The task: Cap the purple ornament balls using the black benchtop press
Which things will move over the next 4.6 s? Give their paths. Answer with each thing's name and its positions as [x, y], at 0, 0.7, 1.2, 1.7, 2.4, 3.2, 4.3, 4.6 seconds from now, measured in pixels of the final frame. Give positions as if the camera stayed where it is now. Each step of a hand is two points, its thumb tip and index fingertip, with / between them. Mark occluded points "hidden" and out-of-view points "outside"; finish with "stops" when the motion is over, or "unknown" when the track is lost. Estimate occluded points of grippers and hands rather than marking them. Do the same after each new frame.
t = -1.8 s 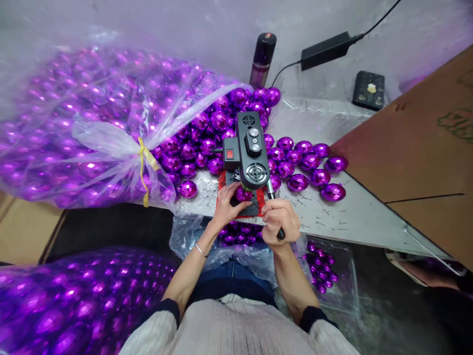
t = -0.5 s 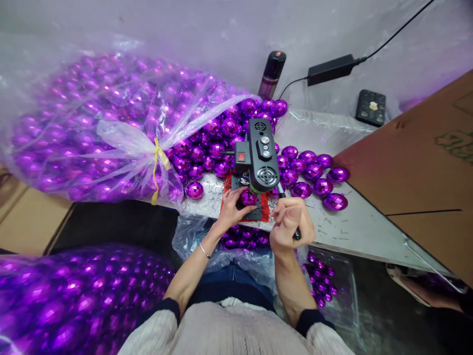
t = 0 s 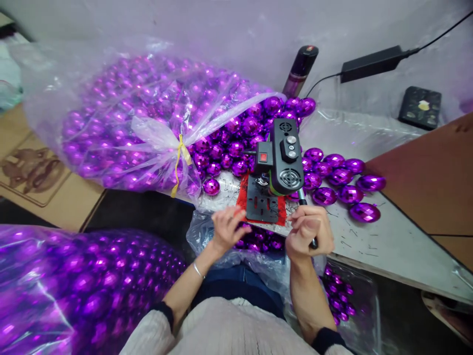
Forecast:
black-handled press lever: [313, 240] [312, 239] [313, 240] [313, 240] [298, 238] [310, 239] [325, 237] [320, 238]
purple ornament ball: [211, 186] [233, 187] [256, 194] [266, 199] [265, 199] [269, 241] hidden hidden
purple ornament ball: [239, 168] [239, 168] [239, 168] [239, 168] [239, 168] [239, 168] [258, 195] [263, 196]
left hand: [249, 231]/[242, 212] [239, 196]/[234, 178] [262, 200]/[254, 185] [270, 209]/[261, 189] [271, 209]/[263, 189] [260, 232]/[256, 205] [262, 201]/[254, 187] [267, 205]/[259, 188]
right hand: [307, 218]/[290, 229] [305, 218]/[290, 228] [303, 218]/[291, 228] [302, 219]/[290, 228] [296, 228]/[282, 229] [301, 218]/[289, 227] [314, 211]/[298, 225] [309, 212]/[295, 225]

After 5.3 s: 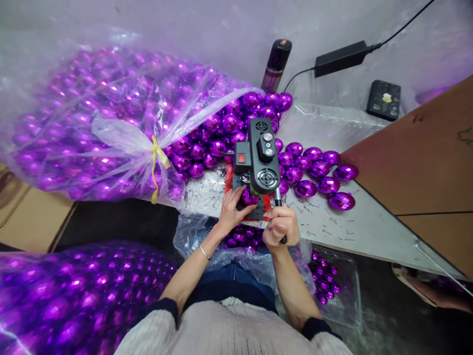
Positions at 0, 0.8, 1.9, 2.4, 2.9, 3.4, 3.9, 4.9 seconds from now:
black-handled press lever: [282, 236] [292, 235] [288, 235] [288, 236] [293, 235] [293, 237] [286, 237] [303, 235]
purple ornament ball: [197, 170] [197, 170] hidden [226, 185] [245, 196] [250, 196] stops
left hand: [255, 206]/[247, 187] [255, 208]/[247, 189] [207, 173]/[198, 159] [224, 185]/[226, 178] [249, 202]/[244, 185] [252, 207]/[247, 187] stops
right hand: [277, 225]/[266, 227] [284, 215]/[272, 224] [280, 216]/[270, 226] [279, 216]/[270, 226] [282, 215]/[272, 224] [282, 216]/[272, 226] [280, 222]/[268, 226] [292, 208]/[278, 225]

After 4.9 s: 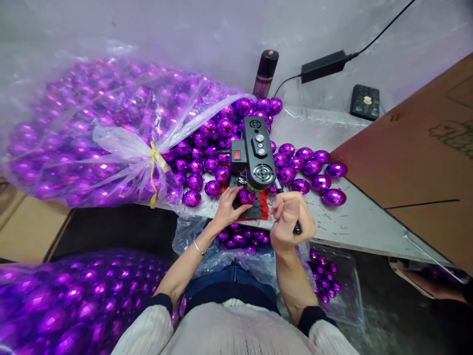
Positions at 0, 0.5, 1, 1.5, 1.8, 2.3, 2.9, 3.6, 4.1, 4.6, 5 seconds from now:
black-handled press lever: [296, 227] [292, 229] [289, 230] [290, 229] [289, 230] [288, 230] [279, 231] [272, 227] [289, 228] stops
purple ornament ball: [247, 195] [255, 248] hidden hidden hidden hidden hidden hidden hidden hidden hidden
purple ornament ball: [213, 188] [213, 188] [216, 188] [231, 196] [240, 196] [247, 196] [246, 197] [247, 197] [251, 224] hidden hidden
purple ornament ball: [191, 198] [191, 198] [191, 198] [191, 198] [191, 198] [191, 198] [191, 198] [191, 198] [191, 198] [199, 202] [206, 204]
left hand: [252, 205]/[244, 187] [252, 245]/[244, 218] [220, 196]/[216, 179] [233, 196]/[231, 190] [244, 202]/[236, 189] [251, 202]/[243, 187] [252, 202]/[244, 188] [252, 201]/[244, 187] [249, 233]/[240, 209] [202, 201]/[193, 187] [202, 202]/[202, 193]
right hand: [285, 202]/[273, 220] [282, 208]/[271, 221] [279, 209]/[269, 222] [279, 208]/[269, 221] [278, 209]/[269, 220] [277, 210]/[269, 222] [274, 221]/[264, 224] [270, 220]/[261, 223] [281, 206]/[269, 218] [277, 209]/[267, 221] [277, 210]/[268, 221]

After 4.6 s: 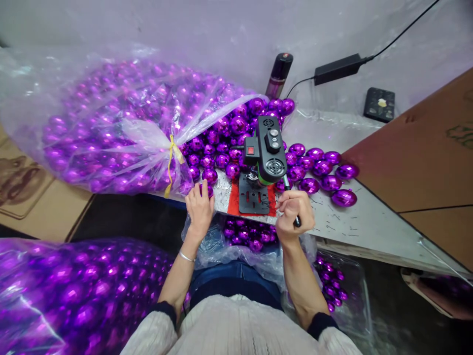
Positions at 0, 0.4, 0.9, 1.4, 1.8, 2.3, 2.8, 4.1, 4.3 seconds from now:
black-handled press lever: [296, 220] [297, 221] [296, 221] [296, 221] [294, 222] [289, 224] [287, 222] [296, 221] [298, 221]
purple ornament ball: [210, 194] [216, 197] [246, 193] [255, 192] [256, 192] [256, 194] [255, 193] hidden hidden
purple ornament ball: [210, 176] [210, 176] [210, 176] [210, 176] [210, 176] [210, 176] [210, 176] [219, 177] [220, 180]
left hand: [212, 194]/[204, 181] [214, 194]/[213, 187] [252, 198]/[245, 184] [260, 200]/[255, 183] [259, 202]/[254, 184] [260, 202]/[255, 186] [260, 202]/[255, 184] [223, 184]/[214, 171] [216, 181]/[214, 176]
right hand: [288, 201]/[278, 212] [288, 201]/[278, 212] [287, 202]/[278, 212] [287, 203]/[278, 212] [285, 205]/[276, 213] [284, 214]/[273, 216] [285, 214]/[272, 216] [287, 203]/[278, 213] [289, 201]/[280, 213]

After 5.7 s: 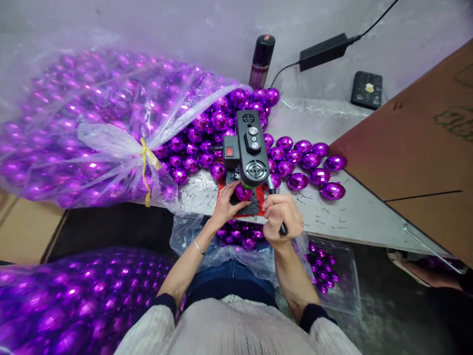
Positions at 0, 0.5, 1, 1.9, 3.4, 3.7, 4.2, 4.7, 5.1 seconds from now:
black-handled press lever: [282, 227] [275, 228] [268, 222] [281, 226] [277, 228] [275, 228] [271, 223] [288, 225] [281, 226]
purple ornament ball: [243, 192] [243, 192] [242, 192] [244, 264] hidden hidden hidden hidden hidden
purple ornament ball: [218, 171] [218, 171] [218, 171] [220, 170] [244, 193] [244, 193] [244, 191] [246, 212] hidden
purple ornament ball: [206, 161] [206, 161] [206, 161] [206, 161] [206, 161] [206, 161] [206, 161] [206, 161] [213, 170]
left hand: [251, 202]/[243, 182] [251, 203]/[242, 183] [251, 202]/[242, 183] [224, 176]/[218, 165] [251, 203]/[241, 183] [251, 203]/[242, 184] [251, 202]/[242, 183] [249, 227]/[242, 203] [214, 165]/[212, 152]
right hand: [272, 208]/[262, 217] [269, 217]/[260, 220] [266, 217]/[256, 219] [271, 206]/[263, 218] [270, 213]/[260, 218] [271, 218]/[259, 220] [268, 217]/[257, 219] [278, 201]/[266, 215] [270, 207]/[262, 217]

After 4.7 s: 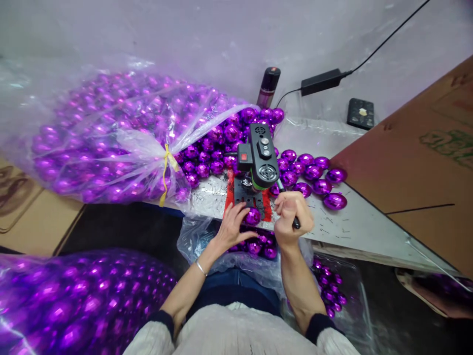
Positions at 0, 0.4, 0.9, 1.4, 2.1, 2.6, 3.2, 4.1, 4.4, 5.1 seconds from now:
black-handled press lever: [296, 222] [288, 225] [298, 220] [297, 221] [284, 227] [281, 227] [295, 222] [288, 225] [288, 225] [293, 223]
purple ornament ball: [217, 168] [223, 176] [232, 188] [244, 195] [250, 198] [251, 198] [252, 199] hidden hidden hidden
purple ornament ball: [202, 171] [202, 171] [202, 171] [202, 171] [202, 171] [202, 171] [202, 171] [213, 178] [216, 180] [246, 194]
left hand: [255, 231]/[249, 207] [223, 171]/[222, 159] [237, 194]/[229, 181] [249, 202]/[241, 187] [256, 207]/[248, 189] [256, 208]/[248, 190] [256, 210]/[249, 192] [218, 170]/[209, 161] [217, 180]/[214, 175] [250, 201]/[239, 188]
right hand: [286, 200]/[274, 214] [278, 207]/[271, 217] [287, 198]/[276, 213] [287, 199]/[277, 214] [277, 212]/[268, 219] [278, 219]/[266, 221] [284, 203]/[273, 214] [280, 208]/[271, 217] [280, 207]/[270, 218] [283, 203]/[274, 214]

